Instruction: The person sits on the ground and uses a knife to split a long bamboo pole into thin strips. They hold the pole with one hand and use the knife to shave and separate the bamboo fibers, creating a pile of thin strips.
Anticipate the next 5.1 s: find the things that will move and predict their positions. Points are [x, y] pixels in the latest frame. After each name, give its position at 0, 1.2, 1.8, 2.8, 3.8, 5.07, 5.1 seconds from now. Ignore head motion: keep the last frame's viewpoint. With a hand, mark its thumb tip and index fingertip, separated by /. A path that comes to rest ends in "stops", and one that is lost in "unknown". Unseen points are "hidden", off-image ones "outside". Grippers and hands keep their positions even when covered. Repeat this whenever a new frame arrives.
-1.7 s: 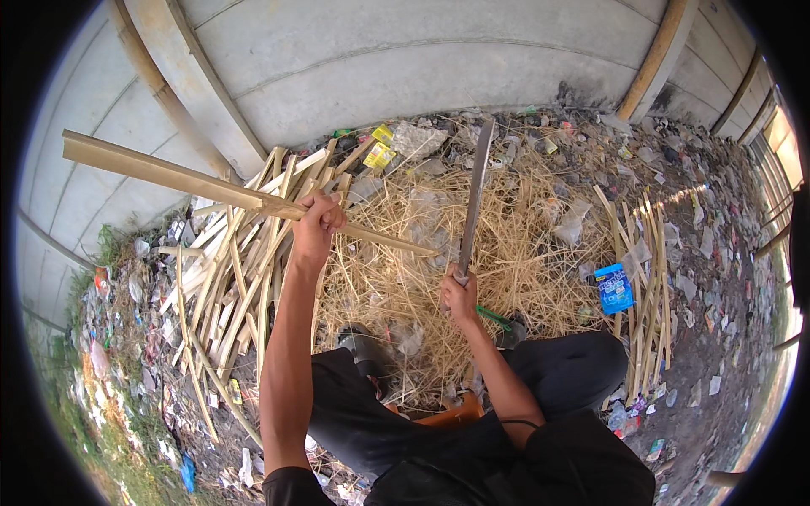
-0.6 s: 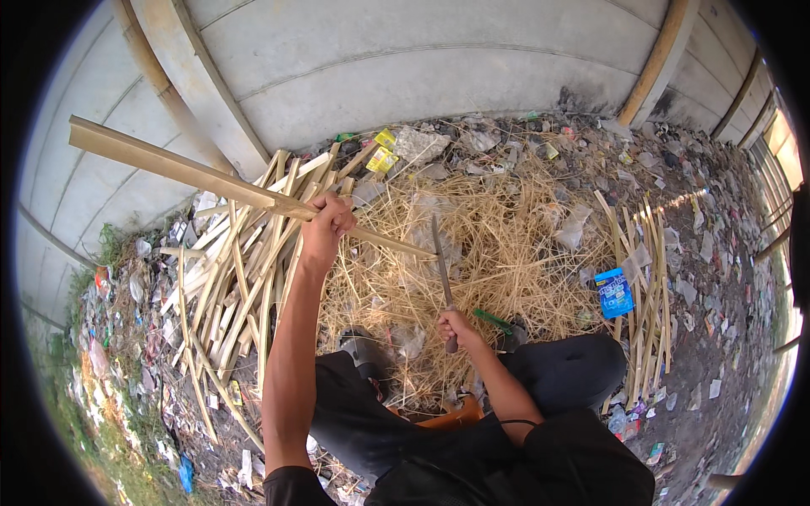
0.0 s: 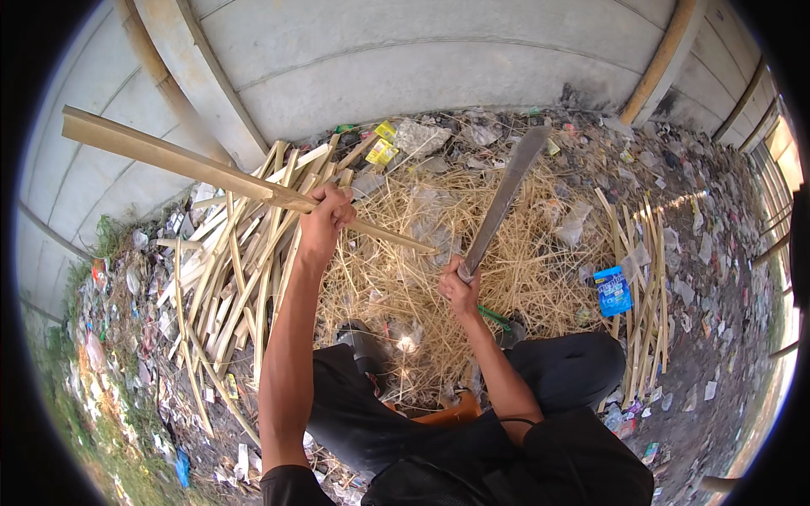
long split bamboo slat: [263, 191] [255, 189] [259, 180] [262, 177] [270, 177] [297, 168] [297, 168]
long machete knife: [499, 211] [492, 210] [482, 208] [527, 228] [443, 280] [442, 266] [442, 267]
left hand: [347, 191]/[330, 212] [327, 178]/[319, 201] [328, 169]/[324, 193] [326, 164]/[327, 188] [336, 163]/[338, 191] [373, 163]/[377, 198] [375, 163]/[378, 198]
right hand: [442, 273]/[450, 280] [450, 275]/[459, 284] [444, 276]/[451, 281] [456, 266]/[465, 273] [435, 312]/[443, 314] stops

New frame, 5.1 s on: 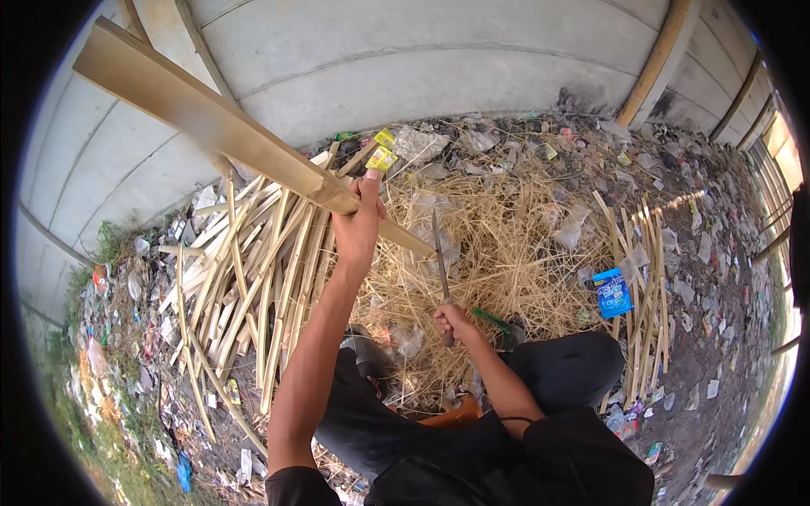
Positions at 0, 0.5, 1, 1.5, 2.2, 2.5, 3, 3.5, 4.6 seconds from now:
long machete knife: [442, 272] [456, 248] [448, 284] [449, 279] [446, 286] [445, 277] [442, 263] [459, 220] [456, 208]
right hand: [437, 313]/[447, 315] [441, 293]/[446, 295] [439, 315]/[446, 317] [445, 305]/[455, 316] [442, 314]/[449, 317] [444, 313]/[453, 316] [435, 304]/[443, 310] [439, 283]/[447, 287] [436, 276]/[446, 282]

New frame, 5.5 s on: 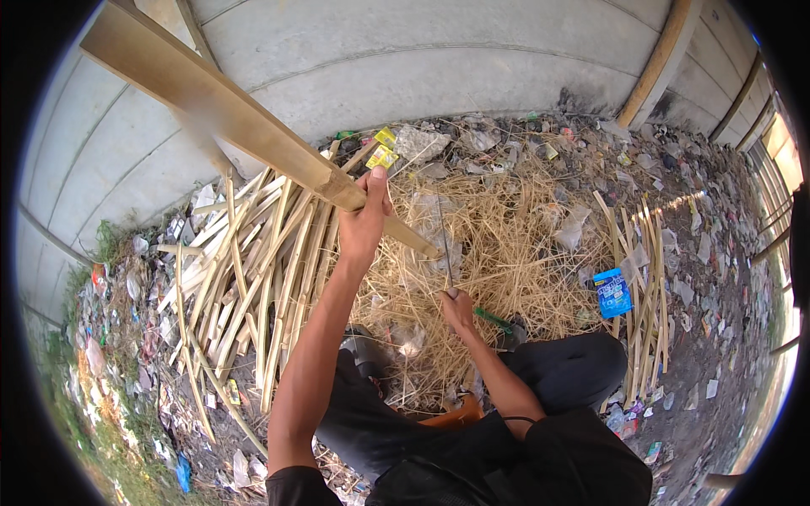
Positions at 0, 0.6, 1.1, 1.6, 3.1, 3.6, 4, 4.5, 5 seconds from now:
long split bamboo slat: [311, 172] [296, 181] [284, 180] [279, 194] [251, 205] [251, 200] [260, 191] [259, 188] [267, 182]
long machete knife: [448, 259] [442, 286] [446, 263] [448, 283] [481, 221] [451, 239] [438, 280] [435, 276] [463, 237]
left hand: [375, 169]/[380, 203] [364, 171]/[371, 204] [347, 169]/[356, 201] [362, 183]/[354, 214] [333, 197]/[320, 220] [313, 181]/[316, 214] [316, 178]/[330, 209] [315, 174]/[331, 204] [327, 171]/[341, 198]
right hand: [438, 293]/[446, 304] [440, 310]/[448, 314] [440, 299]/[448, 305] [444, 313]/[450, 319] [444, 282]/[453, 293] [435, 296]/[442, 302] [431, 320]/[439, 324] [430, 315]/[439, 318] [432, 296]/[441, 303]

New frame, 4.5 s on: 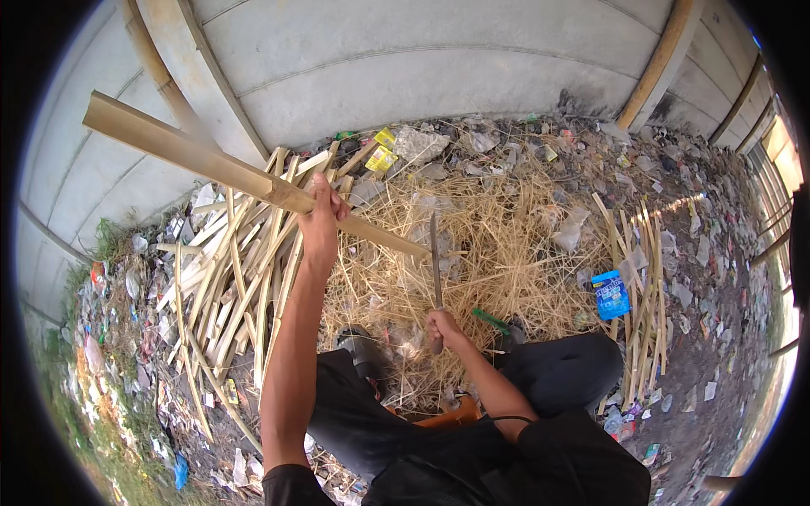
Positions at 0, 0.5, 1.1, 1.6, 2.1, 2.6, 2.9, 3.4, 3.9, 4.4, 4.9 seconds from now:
long machete knife: [437, 277] [465, 238] [452, 247] [447, 222] [443, 279] [457, 210] [443, 288] [456, 243] [444, 288] [449, 280] [438, 260]
right hand: [431, 316]/[439, 319] [433, 296]/[442, 304] [433, 305]/[439, 309] [430, 292]/[438, 296] [435, 313]/[442, 317] [442, 270]/[441, 277] [438, 305]/[443, 311] [440, 289]/[448, 295] [436, 323]/[443, 328] [446, 307]/[452, 322] [444, 299]/[444, 316]

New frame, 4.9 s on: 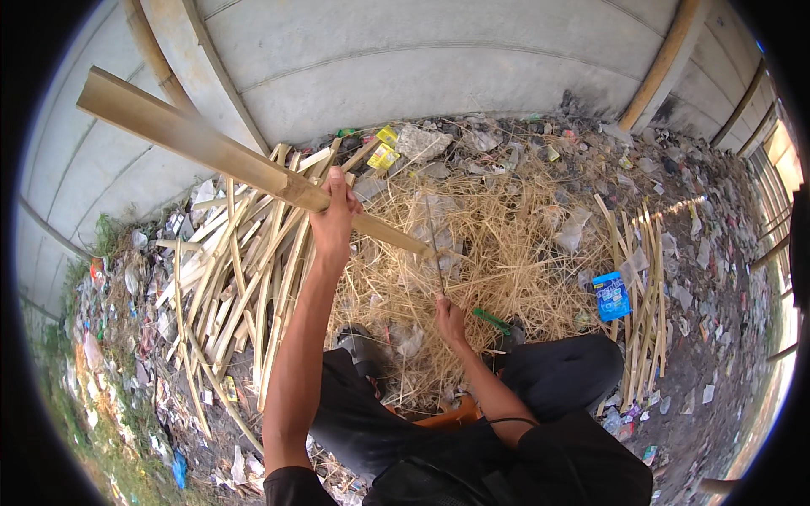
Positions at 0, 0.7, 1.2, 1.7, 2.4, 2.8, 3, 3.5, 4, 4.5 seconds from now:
long split bamboo slat: [273, 180] [295, 160] [259, 140] [303, 123] [276, 134] [268, 163] [266, 171] [266, 172] [262, 177] [274, 171]
long machete knife: [437, 259] [461, 262] [464, 249] [467, 252] [438, 263] [449, 265] [453, 251] [446, 261] [434, 260] [442, 251]
left hand: [333, 170]/[347, 198] [353, 161]/[360, 193] [316, 136]/[325, 163] [342, 139]/[349, 154] [322, 128]/[325, 157] [314, 146]/[313, 183] [315, 154]/[311, 190] [317, 154]/[317, 192] [301, 155]/[309, 190] [314, 150]/[325, 185]
right hand: [442, 298]/[442, 315] [456, 294]/[449, 309] [458, 285]/[453, 301] [459, 288]/[455, 306] [440, 300]/[437, 318] [449, 294]/[444, 312] [449, 284]/[446, 301] [438, 296]/[443, 304] [430, 296]/[436, 305] [438, 285]/[443, 294]

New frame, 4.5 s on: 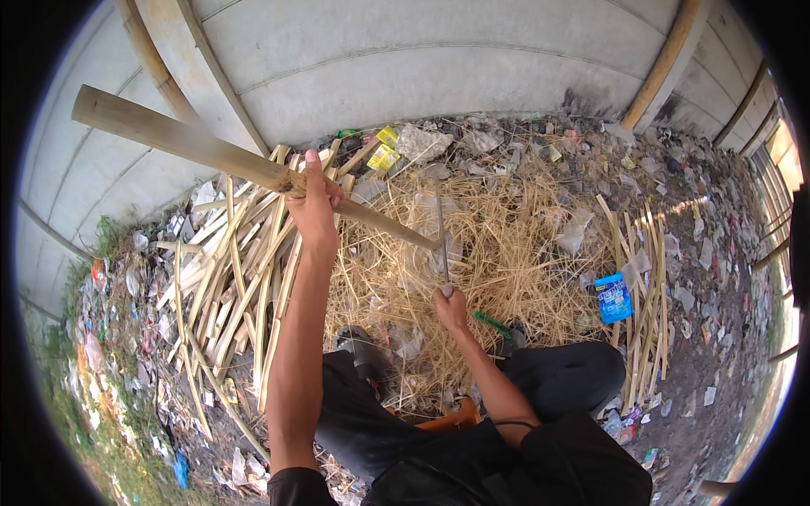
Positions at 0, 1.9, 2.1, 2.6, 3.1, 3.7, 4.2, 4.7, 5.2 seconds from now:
long machete knife: [444, 253] [443, 265] [481, 217] [444, 257] [437, 263] [438, 254] [479, 197] [440, 265] [510, 222]
left hand: [311, 153]/[323, 189] [337, 162]/[333, 200] [323, 170]/[316, 205] [316, 169]/[315, 204] [314, 165]/[318, 204] [314, 155]/[323, 195] [302, 158]/[316, 193] [315, 157]/[329, 192] [310, 157]/[324, 191]
right hand: [440, 288]/[445, 296] [435, 302]/[441, 305] [446, 276]/[454, 281] [431, 298]/[436, 302] [430, 305]/[435, 307] [430, 301]/[433, 302] [447, 263]/[457, 268] [436, 304]/[447, 308] [447, 270]/[453, 276]

